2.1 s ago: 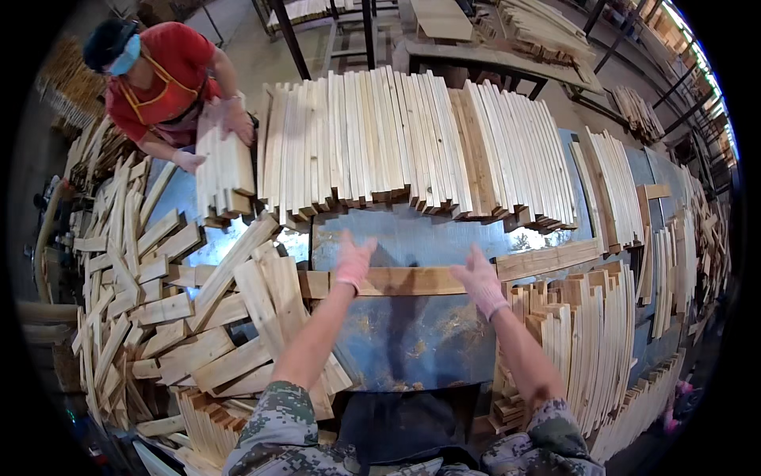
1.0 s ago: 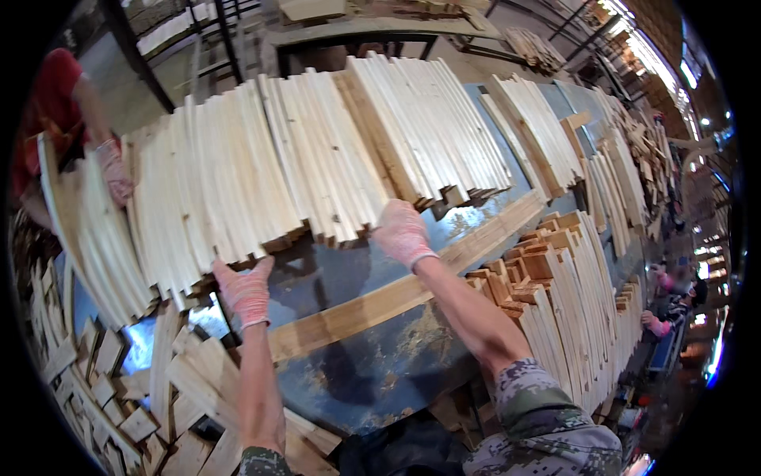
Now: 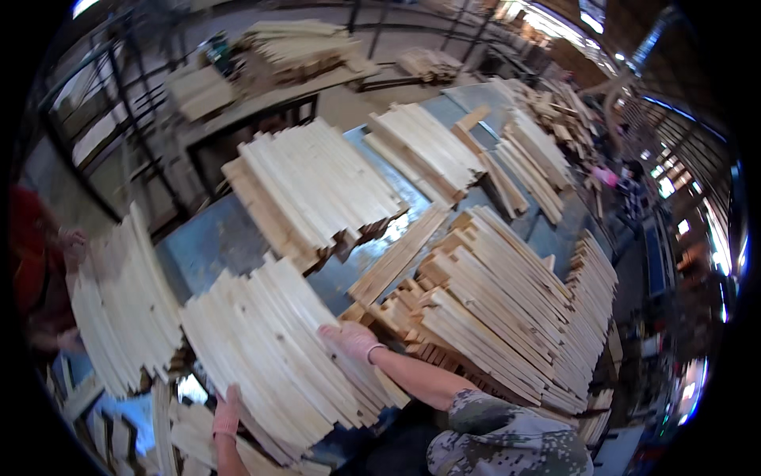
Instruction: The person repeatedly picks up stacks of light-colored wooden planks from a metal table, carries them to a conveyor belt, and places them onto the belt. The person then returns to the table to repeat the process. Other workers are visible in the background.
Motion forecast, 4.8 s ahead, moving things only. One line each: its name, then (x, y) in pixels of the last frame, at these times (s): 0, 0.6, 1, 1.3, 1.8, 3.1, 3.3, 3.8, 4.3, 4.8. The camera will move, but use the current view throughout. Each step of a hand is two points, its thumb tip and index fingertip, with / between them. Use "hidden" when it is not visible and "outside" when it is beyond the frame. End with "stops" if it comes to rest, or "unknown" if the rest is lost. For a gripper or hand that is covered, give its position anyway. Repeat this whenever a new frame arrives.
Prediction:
stack of pale wooden planks: (285, 351) (295, 361) (300, 369) (303, 368) (316, 391) hidden hidden hidden hidden hidden
left hand: (231, 386)/(221, 382) (257, 407)/(231, 390) (252, 408)/(230, 396) (257, 409)/(239, 396) (284, 449)/(267, 433) unknown
right hand: (323, 328)/(340, 334) (329, 349)/(350, 354) (338, 360)/(349, 342) (339, 358)/(346, 344) (366, 383)/(361, 371) unknown

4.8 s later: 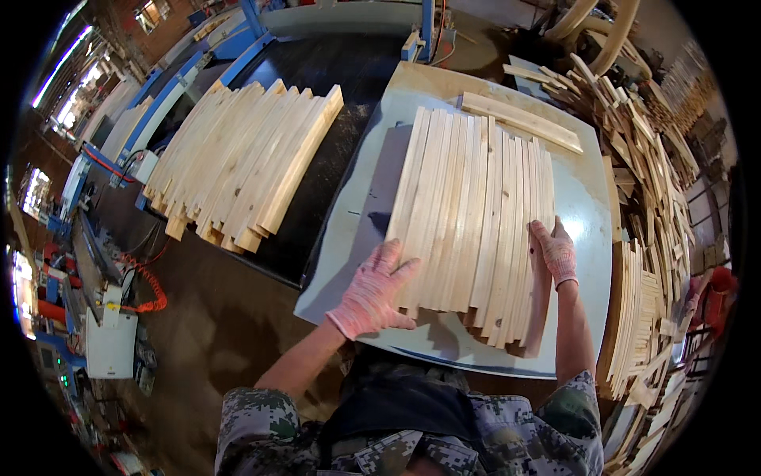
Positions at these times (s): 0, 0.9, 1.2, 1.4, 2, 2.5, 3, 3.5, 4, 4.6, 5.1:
small bundle of pale planks: hidden (420, 198) (397, 192) (394, 182) (343, 171) (370, 168) (351, 167) (358, 60) stops
single pale wooden plank: hidden hidden hidden hidden hidden hidden (359, 168) (381, 136) (372, 96) (379, 106) (434, 186)
left hand: (411, 323)/(414, 260) (358, 312)/(372, 263) (327, 298)/(338, 250) (313, 291)/(322, 235) (188, 205)/(195, 200) (154, 176)/(137, 166) (151, 178)/(137, 163) (141, 172)/(135, 172) (223, 295)/(229, 301) (222, 292)/(228, 296) (240, 285)/(244, 292)
right hand: (536, 224)/(549, 220) (347, 308)/(393, 288) (340, 270)/(390, 251) (348, 212)/(396, 197) (326, 196)/(352, 184) (445, 232)/(454, 197) (353, 161)/(369, 165) (390, 162)/(390, 168) (381, 160)/(382, 167) (368, 138)/(381, 149) (409, 259)/(426, 273)

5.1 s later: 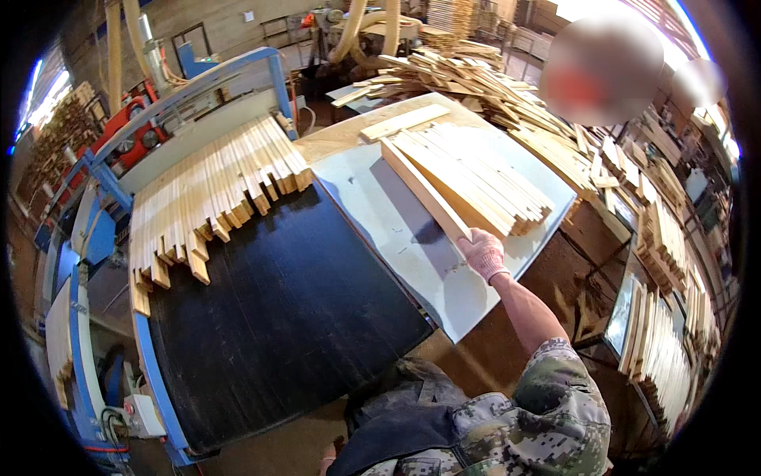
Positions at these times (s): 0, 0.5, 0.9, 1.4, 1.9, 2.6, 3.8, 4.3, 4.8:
stack of pale wooden planks: (476, 178) (476, 178) (476, 178) (476, 178) (476, 178) (476, 178) (476, 178) (428, 173) (346, 244)
single pale wooden plank: (424, 190) (442, 200) (431, 205) hidden hidden hidden hidden hidden hidden
left hand: (331, 434)/(338, 436) (326, 417)/(331, 420) (369, 365)/(379, 358) (452, 286)/(425, 267) (454, 281)/(435, 257) (452, 287)/(432, 268) (452, 277)/(439, 255) (461, 241)/(424, 232) (381, 299)/(339, 281)
right hand: (458, 239)/(470, 239) (501, 247)/(522, 227) (511, 187)/(523, 171) (490, 158)/(494, 170) (485, 153)/(489, 163) (472, 159)/(476, 162) unknown

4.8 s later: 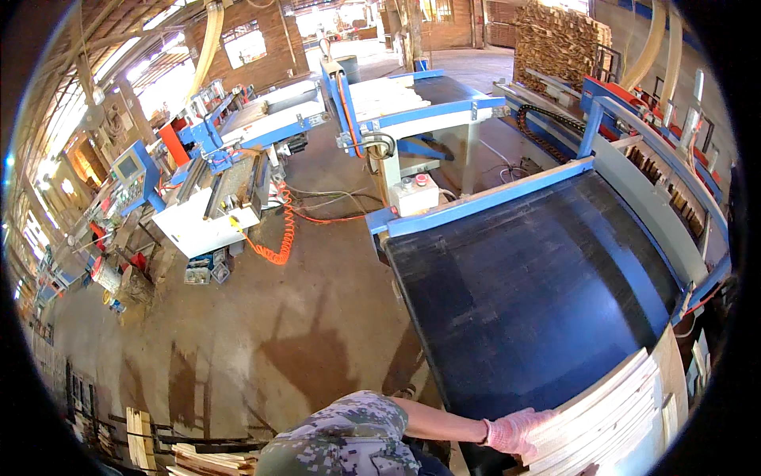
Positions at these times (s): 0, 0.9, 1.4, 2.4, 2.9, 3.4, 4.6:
stack of pale wooden planks: (594, 422) (504, 243) (506, 228) stops
left hand: (529, 449)/(556, 411) (356, 317)/(356, 311) (366, 366)/(361, 368) outside/(421, 475) outside unknown
right hand: (596, 468)/(584, 473) (524, 266)/(523, 280) (457, 317)/(458, 309) outside outside outside unknown

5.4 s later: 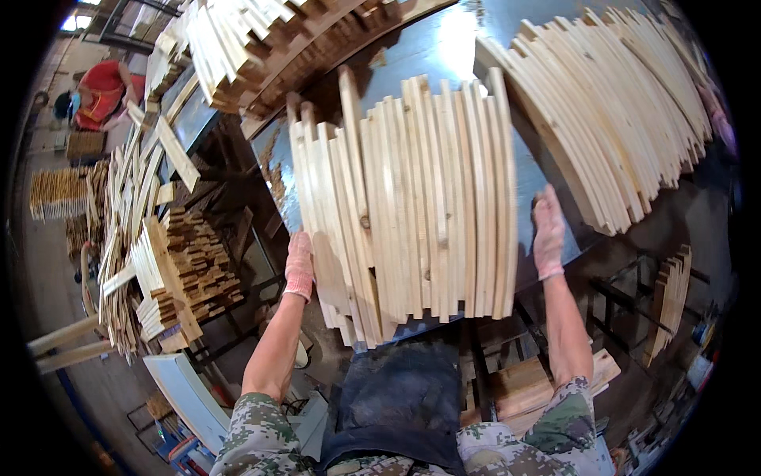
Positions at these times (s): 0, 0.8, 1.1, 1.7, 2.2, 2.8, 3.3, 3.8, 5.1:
stack of uneven pale planks: (404, 208) (325, 272) (326, 275) (264, 336) (228, 433) (244, 469) (239, 470) outside outside
left hand: (311, 243)/(304, 229) (295, 286)/(310, 274) (299, 291)/(314, 268) (262, 352)/(265, 322) (236, 462)/(231, 438) (252, 475)/(254, 466) outside outside outside
right hand: (541, 203)/(545, 189) (446, 235)/(446, 214) (455, 227)/(452, 230) (398, 254)/(394, 238) (233, 322)/(238, 321) (204, 408)/(204, 406) (208, 416)/(207, 416) outside/(246, 475) (308, 461)/(316, 457)

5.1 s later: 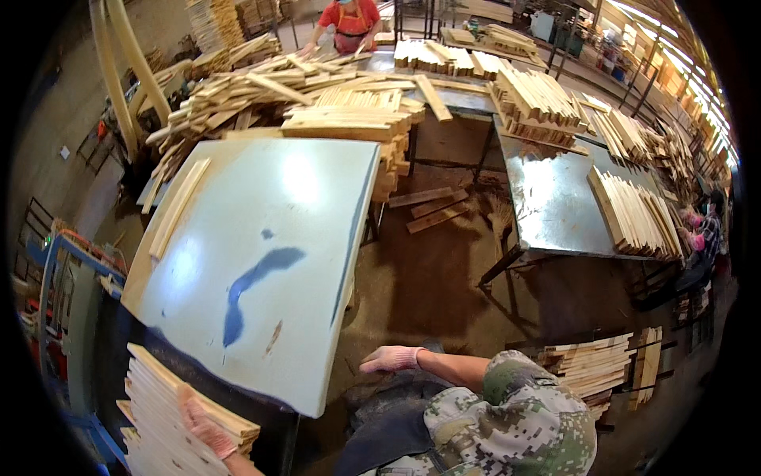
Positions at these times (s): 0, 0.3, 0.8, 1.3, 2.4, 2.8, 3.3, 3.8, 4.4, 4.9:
stack of uneven pale planks: (178, 422) (189, 374) (189, 374) hidden hidden hidden hidden hidden hidden hidden
flat wooden board: (433, 98) (433, 98) (433, 98) (433, 98) (419, 102) (422, 91) (366, 82) stops
few yellowish wooden boards: (440, 51) (440, 51) (440, 51) (440, 51) (440, 51) (440, 51) (440, 51) (433, 47) (439, 52) (446, 67)
left hand: (190, 401)/(185, 389) (375, 313)/(369, 303) (437, 262)/(422, 259) (445, 179)/(435, 181) (443, 115)/(436, 121) (446, 103)/(441, 113) (437, 99)/(430, 109) (443, 90)/(436, 97) (434, 62)/(430, 66) (439, 74)/(444, 84)
right hand: (362, 371)/(368, 376) (462, 329)/(467, 338) (485, 348)/(486, 350) (493, 249)/(490, 258) (432, 126)/(432, 132) (447, 112)/(438, 112) (407, 85)/(403, 85) (435, 61)/(446, 57) (441, 67)/(445, 61) (448, 71)/(449, 78)

